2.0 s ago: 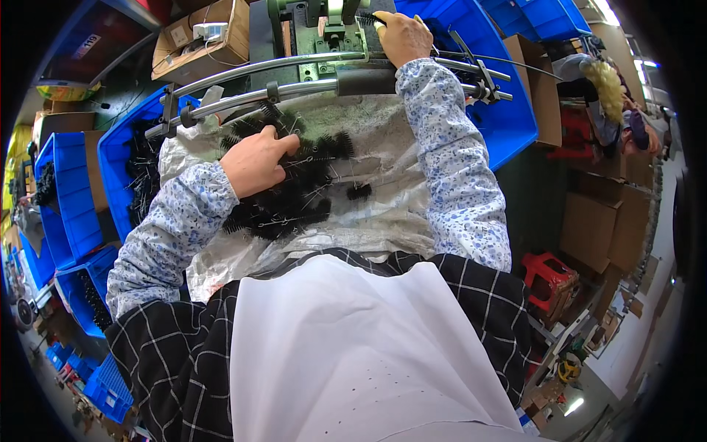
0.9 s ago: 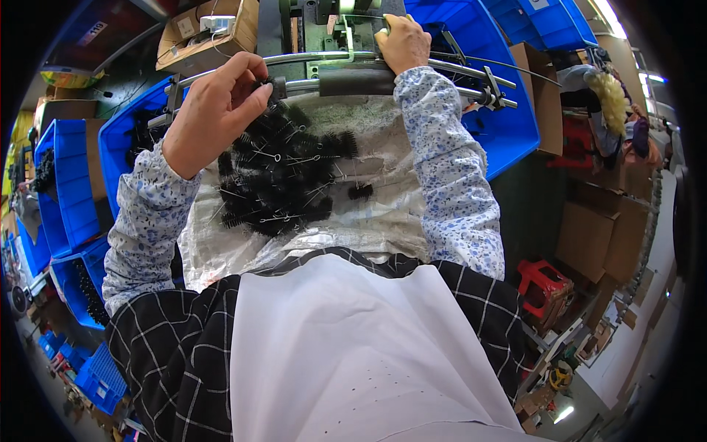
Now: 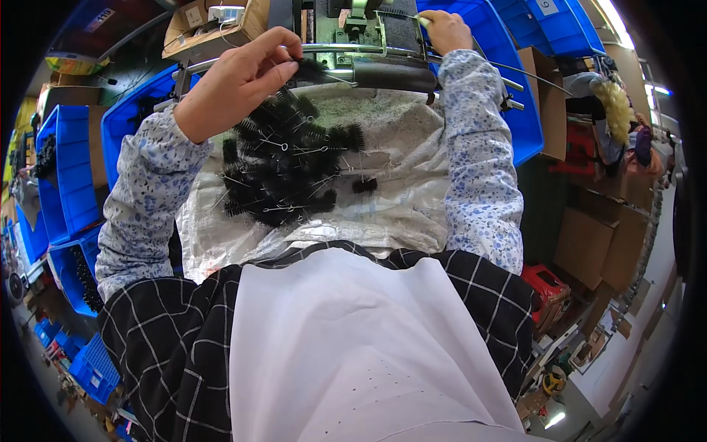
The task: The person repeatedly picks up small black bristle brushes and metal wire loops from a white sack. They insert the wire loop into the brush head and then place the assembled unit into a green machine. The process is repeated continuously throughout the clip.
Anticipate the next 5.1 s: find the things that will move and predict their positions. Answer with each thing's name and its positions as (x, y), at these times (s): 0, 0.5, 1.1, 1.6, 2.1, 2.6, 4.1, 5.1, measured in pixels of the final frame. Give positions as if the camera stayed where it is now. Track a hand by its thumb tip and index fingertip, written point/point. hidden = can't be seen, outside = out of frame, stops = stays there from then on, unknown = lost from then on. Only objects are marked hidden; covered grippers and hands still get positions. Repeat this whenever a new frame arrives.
sliding metal carriage with black grip: (392, 74) (390, 75) (390, 75) (382, 74) (333, 71) (394, 74) (386, 76) (335, 68)
black bristle brush with wire stem: (310, 71) (341, 66) (381, 11) (384, 11) (346, 7) (394, 11) hidden hidden
black bristle brush with wire stem: hidden hidden (248, 140) (238, 129) (264, 82) (279, 78) (386, 12) (348, 8)
black bristle brush with wire stem: hidden hidden hidden hidden hidden hidden (274, 126) (274, 84)
left hand: (293, 69)/(297, 56) (309, 69)/(307, 58) (242, 150)/(252, 134) (243, 139)/(246, 122) (265, 94)/(263, 72) (272, 85)/(286, 67) (274, 137)/(276, 121) (269, 92)/(273, 69)
right hand: (428, 19)/(423, 15) (342, 71)/(333, 56) (395, 17)/(389, 5) (400, 27)/(410, 12) (364, 22)/(370, 13) (429, 14)/(429, 9) (401, 19)/(398, 7) (364, 24)/(374, 11)

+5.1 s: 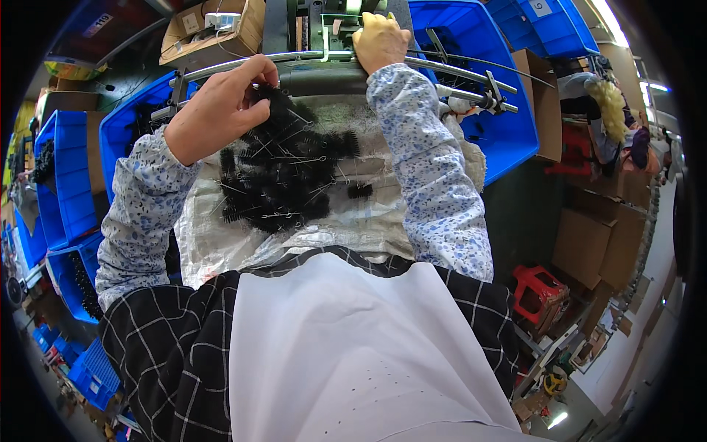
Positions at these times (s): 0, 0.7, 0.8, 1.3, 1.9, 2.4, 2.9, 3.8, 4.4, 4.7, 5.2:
sliding metal carriage with black grip: (328, 78) (379, 85) (379, 85) (379, 85) (379, 85) (379, 85) (337, 84) (380, 84) stops
black bristle brush with wire stem: (342, 17) (392, 14) (451, 11) hidden hidden hidden hidden hidden hidden hidden hidden
black bristle brush with wire stem: (268, 96) (292, 91) (303, 90) (379, 22) (376, 19) (379, 19) (350, 20) hidden hidden hidden hidden
black bristle brush with wire stem: hidden hidden hidden hidden (285, 161) (267, 127) (262, 116) (324, 95) (381, 23) (373, 22) (382, 19)
black bristle brush with wire stem: hidden hidden hidden hidden hidden hidden hidden hidden hidden (336, 155) (304, 117)
left hand: (263, 104)/(268, 81) (281, 96)/(296, 78) (293, 94)/(306, 74) (292, 163)/(297, 124) (273, 178)/(281, 165) (271, 140)/(276, 124) (266, 127)/(273, 110) (310, 104)/(319, 85) (331, 167)/(340, 142) (320, 171)/(334, 157) (306, 129)/(311, 108)
right hand: (358, 33)/(368, 19) (430, 22)/(427, 21) (470, 22)/(476, 13) (391, 30)/(390, 18) (389, 24)/(383, 13) (392, 25)/(394, 8) (363, 32)/(372, 17) (451, 20)/(452, 10) (397, 31)/(391, 17) (390, 27)/(384, 15) (396, 26)/(400, 12)

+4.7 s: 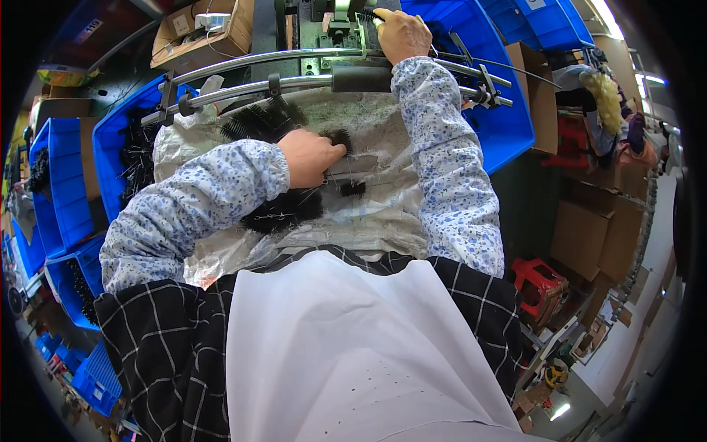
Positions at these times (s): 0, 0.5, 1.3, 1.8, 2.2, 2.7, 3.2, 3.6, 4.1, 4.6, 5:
sliding metal carriage with black grip: (370, 80) (370, 80) (350, 77) (373, 81) (373, 81) (373, 81) (373, 81) (348, 79) (361, 78) (380, 81) (380, 81)
black bristle brush with wire stem: (330, 154) (296, 115) (279, 96) (323, 91) (349, 58) (368, 18) (371, 13) (351, 15) (365, 14) (457, 13) hidden
black bristle brush with wire stem: hidden hidden hidden hidden hidden hidden hidden (344, 136) (320, 120) (322, 105) (314, 87)
left hand: (315, 170)/(328, 155) (298, 127)/(303, 105) (273, 106)/(284, 83) (312, 99)/(316, 82) (331, 86)/(336, 55) (330, 148)/(352, 132) (325, 164)/(341, 144) (332, 148)/(343, 126) (315, 132)/(317, 110) (322, 112)/(317, 97) (318, 99)/(320, 75)
right hand: (383, 23)/(377, 11) (389, 21)/(394, 8) (374, 29)/(383, 12) (436, 17)/(436, 13) (358, 62)/(356, 47) (384, 23)/(378, 12) (382, 20)/(385, 6) (370, 28)/(377, 13) (384, 29)/(390, 16) (456, 21)/(462, 12) (325, 88)/(314, 98)

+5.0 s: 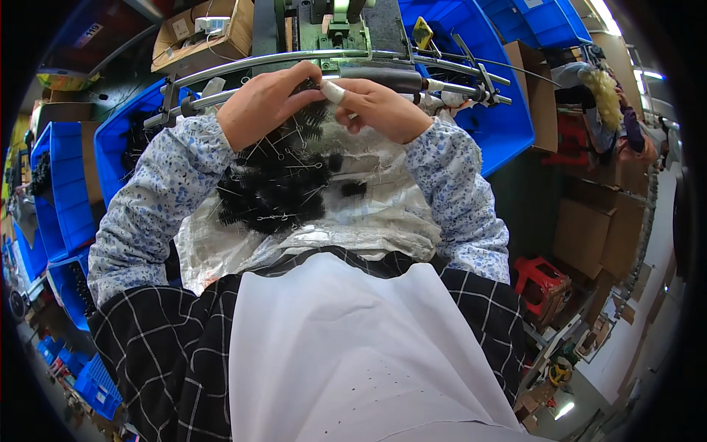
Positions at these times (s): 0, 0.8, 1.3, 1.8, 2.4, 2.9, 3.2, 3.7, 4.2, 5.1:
sliding metal carriage with black grip: (380, 80) (380, 80) (374, 80) (323, 79) (379, 80) (372, 79) stops
black bristle brush with wire stem: (313, 88) (371, 18) (374, 16) (332, 17) (378, 17) hidden hidden hidden hidden hidden
black bristle brush with wire stem: hidden (316, 105) (305, 90) (315, 92) (335, 96) (347, 55) (370, 18) (365, 18) (369, 15) (374, 17)
black bristle brush with wire stem: (334, 162) (334, 162) (334, 162) (334, 162) (334, 162) (334, 162) (334, 162) (336, 159) (325, 139) (324, 116)
left hand: (317, 100)/(319, 76) (322, 122)/(312, 91) (308, 108)/(317, 80) (308, 105)/(327, 83) (318, 101)/(339, 83) (335, 66)/(349, 37) (337, 149)/(356, 127) (329, 162)/(344, 155) (318, 151)/(335, 137) (312, 119)/(331, 112)
right hand: (324, 89)/(313, 99) (388, 25)/(382, 13) (390, 32)/(401, 16) (348, 29)/(357, 17) (406, 18)/(407, 20) (354, 67)/(346, 54) (388, 24)/(384, 13) (383, 23)/(378, 13) (384, 27)/(390, 11) (388, 31)/(395, 17)

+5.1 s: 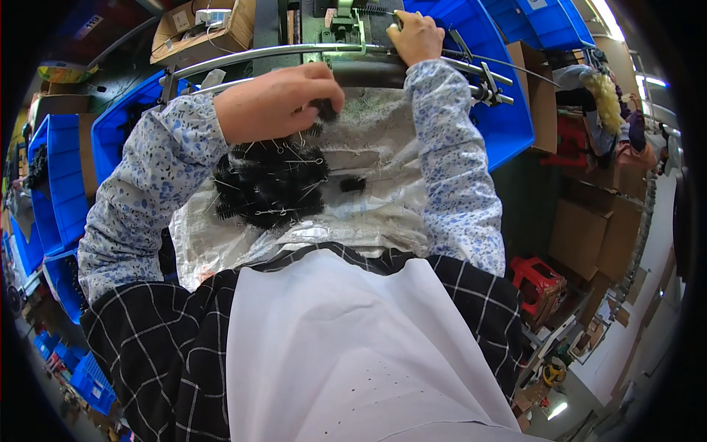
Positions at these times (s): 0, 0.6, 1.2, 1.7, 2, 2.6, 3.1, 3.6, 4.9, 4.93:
sliding metal carriage with black grip: (369, 73) (378, 75) (378, 75) (378, 75) (368, 74) (343, 73) (377, 76) (377, 76) (352, 74) (348, 74)
black bristle brush with wire stem: (325, 109) (374, 94) (366, 11) (366, 9) (366, 9) (347, 11) hidden hidden hidden hidden
black bristle brush with wire stem: (352, 185) (352, 185) hidden hidden hidden hidden (294, 106) (318, 68) (357, 12) (353, 12)
left hand: (311, 112)/(331, 106) (351, 96)/(364, 84) (346, 195)/(354, 171) (373, 199)/(376, 181) (373, 198)/(376, 182) (348, 187)/(357, 170) (286, 105)/(301, 88) (288, 102)/(287, 75) (217, 139)/(216, 116) (215, 136)/(213, 113)
right hand: (388, 25)/(395, 12) (442, 33)/(441, 18) (380, 17)/(374, 6) (369, 11)/(369, 0) (379, 27)/(388, 10) (364, 25)/(370, 15) (425, 12)/(425, 12) (334, 68)/(326, 60) (375, 25)/(383, 11) (372, 25)/(380, 11)

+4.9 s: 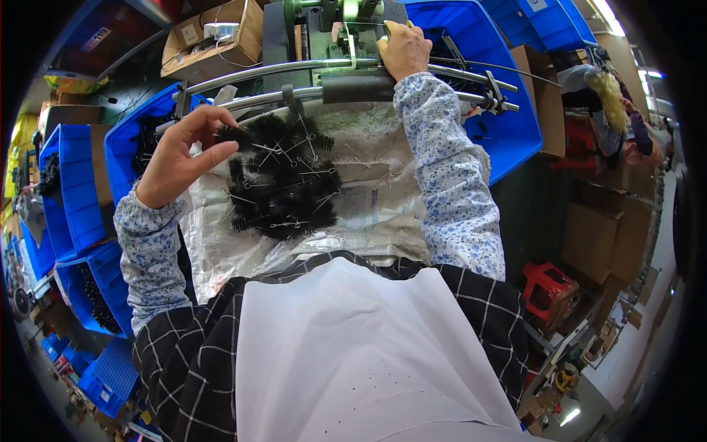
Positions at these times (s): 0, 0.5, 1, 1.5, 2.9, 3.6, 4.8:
sliding metal carriage with black grip: (359, 88) (355, 85) (381, 90) (381, 90) (381, 90) (336, 89) (383, 88)
black bristle brush with wire stem: (232, 137) (247, 125) (280, 116) (309, 94) (374, 22) (344, 25) hidden
black bristle brush with wire stem: hidden hidden hidden hidden (279, 188) (259, 175) (380, 31)
left hand: (233, 150)/(231, 128) (229, 139)/(236, 114) (262, 124)/(275, 100) (297, 121)/(290, 91) (274, 202)/(271, 186) (268, 185)/(261, 170) (272, 175)/(277, 149)
right hand: (380, 38)/(387, 24) (378, 38)/(385, 22) (438, 25)/(440, 16) (333, 92)/(329, 80) (386, 28)/(382, 17) (360, 37)/(368, 22) (381, 51)/(376, 37)

